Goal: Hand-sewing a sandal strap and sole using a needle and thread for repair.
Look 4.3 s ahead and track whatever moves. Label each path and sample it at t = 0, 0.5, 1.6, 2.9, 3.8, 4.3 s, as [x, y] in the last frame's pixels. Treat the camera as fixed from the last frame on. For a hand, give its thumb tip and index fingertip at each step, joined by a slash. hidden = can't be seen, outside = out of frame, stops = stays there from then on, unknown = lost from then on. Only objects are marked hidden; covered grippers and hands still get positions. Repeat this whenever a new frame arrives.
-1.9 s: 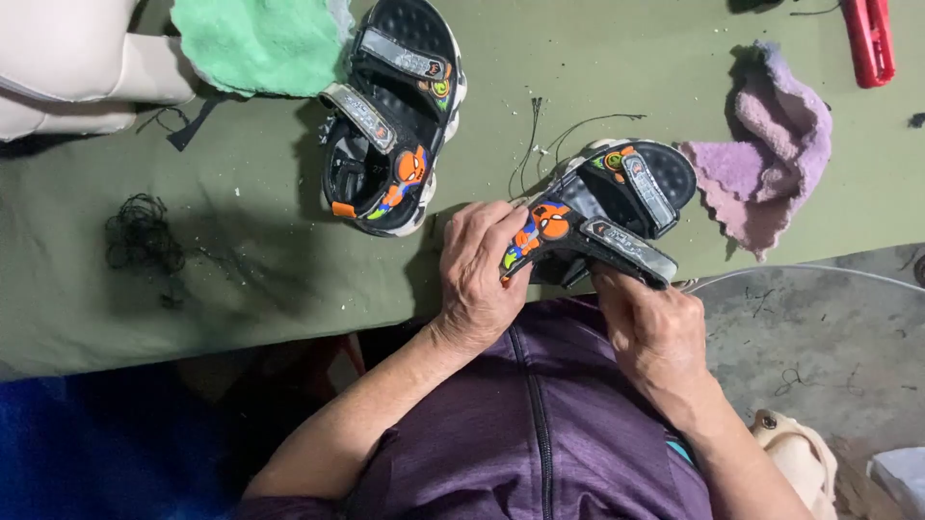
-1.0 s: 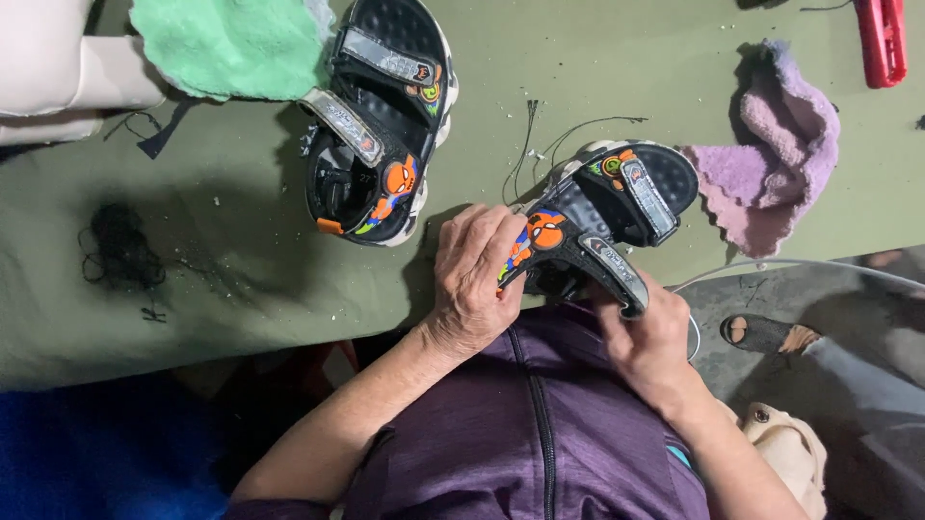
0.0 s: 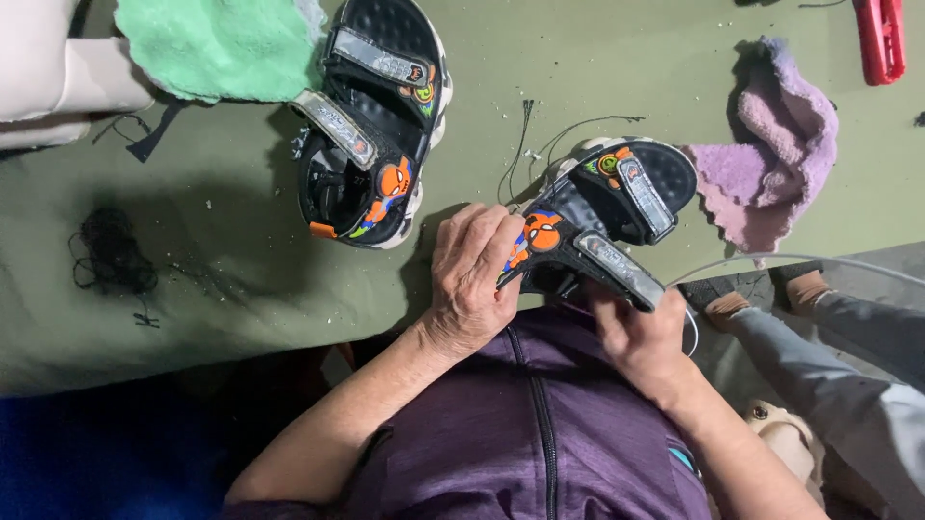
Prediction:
black Spider-Man child sandal: [593, 217] [590, 212] [611, 269] [589, 229] [592, 211] [593, 214]
left hand: [511, 242]/[520, 221] [511, 241]/[521, 222] [537, 306]/[560, 291] [522, 235]/[531, 217] [525, 233]/[536, 202] [521, 221]/[535, 208]
right hand: [600, 276]/[598, 279] [584, 303]/[597, 286] [594, 324]/[613, 279] [576, 287]/[584, 297] [574, 274]/[588, 278] [580, 259]/[585, 257]

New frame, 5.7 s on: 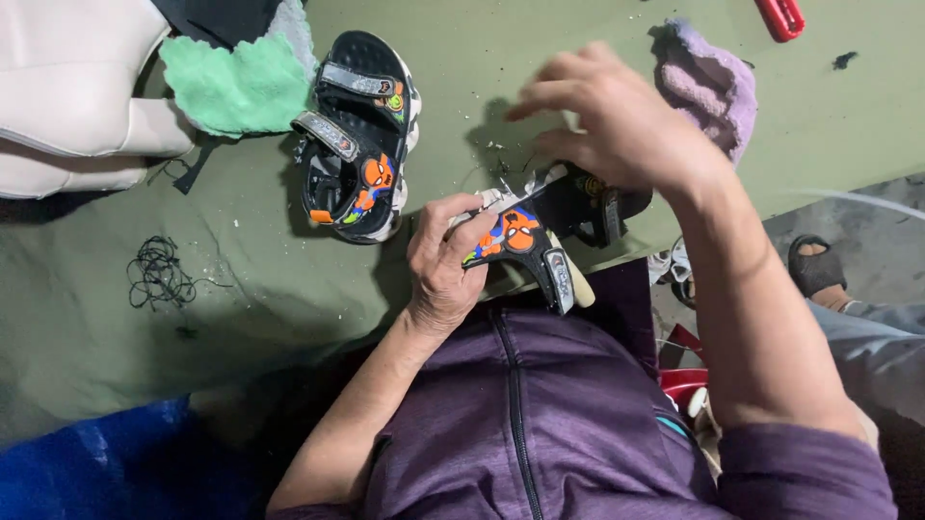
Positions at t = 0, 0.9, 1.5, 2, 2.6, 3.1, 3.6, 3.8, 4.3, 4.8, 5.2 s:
black Spider-Man child sandal: [552, 220] [546, 219] [545, 215] [541, 222] [534, 246] [543, 230] [548, 221] stops
black sewing thread: hidden [536, 158] [502, 170] [488, 176] [508, 184] [526, 191] [531, 182] [527, 181] [502, 186] [502, 184] [518, 168]
left hand: [468, 222]/[495, 211] [464, 228]/[491, 216] [466, 225]/[491, 212] [469, 223]/[492, 214] [483, 231]/[497, 231] [479, 222]/[503, 223] [491, 223]/[501, 215] [481, 218]/[499, 216] [474, 220]/[501, 217] [495, 223]/[505, 217] [491, 227]/[496, 219]
right hand: [533, 146]/[510, 119] [548, 113]/[538, 106] [493, 156]/[513, 149] [466, 147]/[476, 141] [453, 197]/[467, 190] [533, 173]/[538, 170] [546, 156]/[546, 157] [545, 158]/[545, 159] [511, 184]/[510, 194] [499, 194]/[497, 195] [516, 108]/[514, 90]

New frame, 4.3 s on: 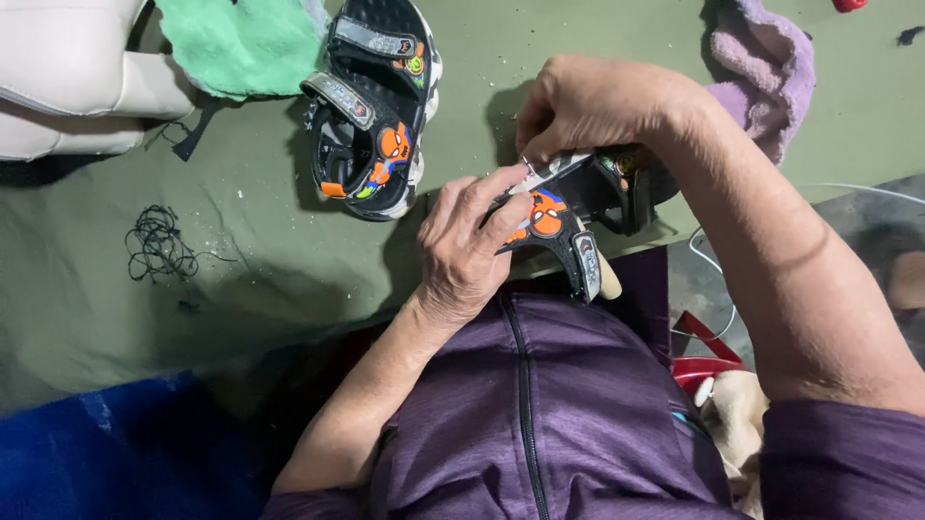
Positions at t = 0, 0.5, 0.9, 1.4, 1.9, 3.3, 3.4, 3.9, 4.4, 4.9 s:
black Spider-Man child sandal: [574, 199] [578, 198] [573, 202] [579, 192] [580, 189] [582, 190] [584, 191] [580, 188] [574, 173] [567, 166]
wooden-handled sewing awl: [607, 276] [607, 276] [607, 276] hidden hidden [592, 216] [593, 216] [588, 211] [577, 206] [566, 201]
black sewing thread: [528, 163] [529, 162] [552, 143] [593, 109] stops
left hand: [495, 200]/[526, 197] [517, 204]/[529, 198] [512, 208]/[519, 200] [523, 206]/[525, 198] [522, 201]/[527, 197] [518, 198]/[522, 197] [521, 200]/[524, 196] [513, 203]/[512, 195] [499, 187]/[512, 169] [506, 135]/[493, 153]
right hand: [534, 162]/[532, 173] [521, 172]/[518, 173] [547, 76]/[545, 56] [589, 256]/[588, 229] [581, 242]/[572, 222] [565, 262]/[586, 215] [567, 268]/[591, 221] [568, 272]/[585, 217] [552, 249]/[574, 206] [554, 224]/[563, 196]

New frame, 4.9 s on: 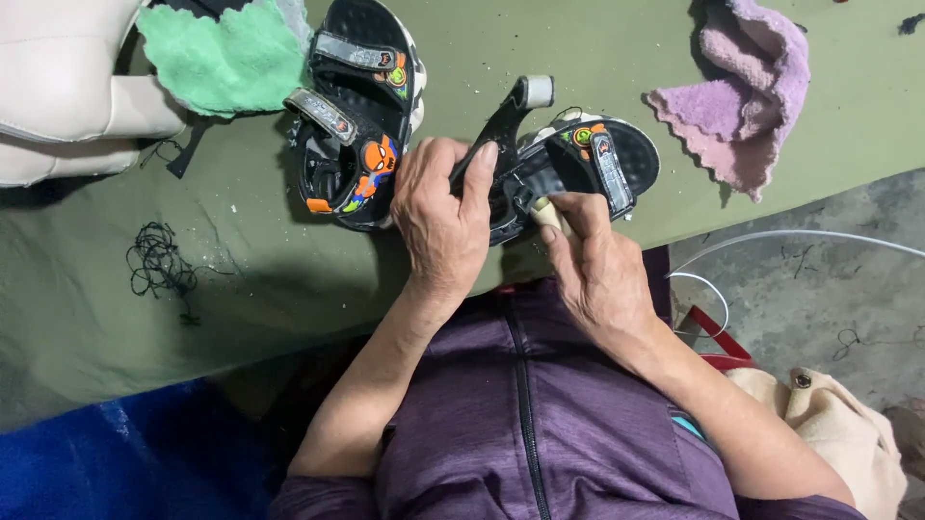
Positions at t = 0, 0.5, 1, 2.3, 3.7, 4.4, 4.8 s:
wooden-handled sewing awl: [548, 215] [552, 193] [547, 201] hidden hidden hidden hidden
left hand: [487, 148]/[477, 165] [491, 185]/[482, 179] [497, 222]/[481, 172] [504, 195]/[493, 188] [494, 202]/[499, 163] stops
right hand: [544, 232]/[553, 203] [550, 225]/[552, 196] [555, 225]/[554, 194] [557, 236]/[569, 216] [557, 238]/[561, 215] [555, 237]/[554, 197] [556, 230]/[547, 199]

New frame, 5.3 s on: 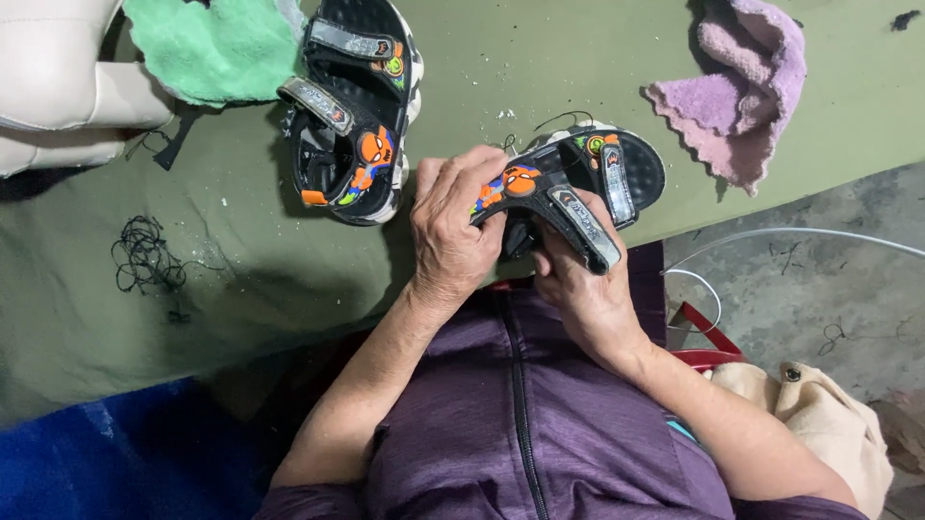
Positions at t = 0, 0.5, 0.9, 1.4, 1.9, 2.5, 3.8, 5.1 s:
black Spider-Man child sandal: [561, 182] [562, 183] [560, 187] [558, 193] [552, 193] [544, 196] [541, 205] [511, 147]
black Spider-Man child sandal: [356, 111] [356, 111] [356, 111] [356, 111] [356, 111] [356, 111] [356, 111] [335, 108]
black sewing thread: [552, 118] [552, 118] [552, 118] [510, 146] [513, 154] [500, 163] [485, 96] [485, 96]
left hand: [492, 193]/[508, 159] [498, 193]/[510, 161] [463, 158]/[460, 150] [498, 150]/[510, 121] [502, 161]/[511, 145] [479, 183]/[497, 170] [469, 196]/[495, 182] [437, 163]/[436, 140]
right hand: [545, 228]/[537, 198] [545, 224]/[543, 193] [553, 237]/[548, 192] [561, 245]/[553, 197] [558, 247]/[550, 203] [552, 242]/[540, 205] [535, 256]/[533, 215] [546, 265]/[537, 233]

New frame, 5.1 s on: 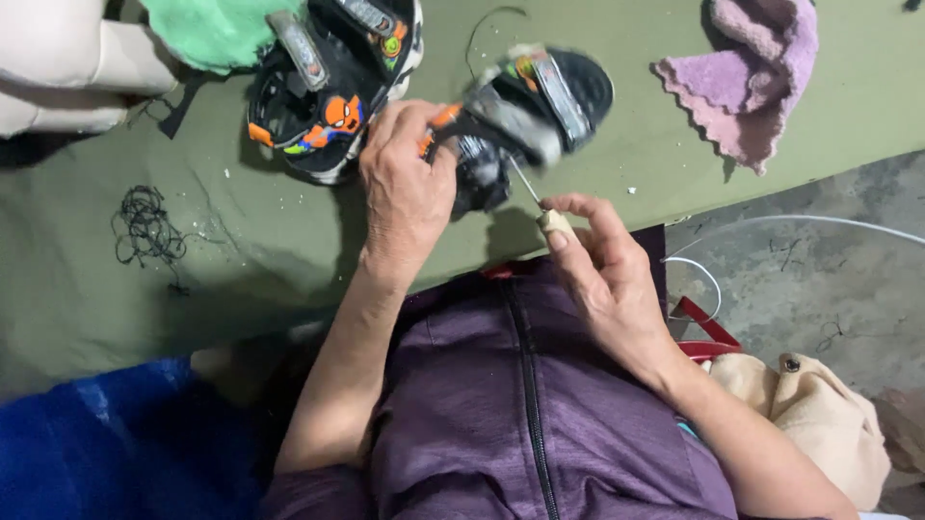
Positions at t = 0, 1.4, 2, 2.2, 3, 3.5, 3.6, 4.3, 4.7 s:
black Spider-Man child sandal: [517, 124] [542, 134] [542, 138] [554, 157] [548, 136] [537, 129] [537, 126] [549, 150] [548, 148]
wooden-handled sewing awl: [554, 224] [563, 207] [559, 208] [547, 194] [506, 146] [480, 114] [479, 111] [499, 123] [495, 121]
left hand: [443, 139]/[443, 115] [472, 147]/[468, 138] [478, 159]/[471, 138] [492, 185]/[491, 167] [477, 151]/[482, 147] [466, 142]/[478, 138] [465, 140]/[477, 137] [485, 170]/[491, 141] [493, 171]/[489, 148]
right hand: [551, 241]/[542, 210] [562, 217]/[562, 200] [558, 216]/[566, 213] [573, 240]/[570, 189] [556, 226]/[573, 209] [514, 175]/[524, 167] [514, 174]/[520, 158] [535, 203]/[536, 153] [533, 208]/[536, 156]

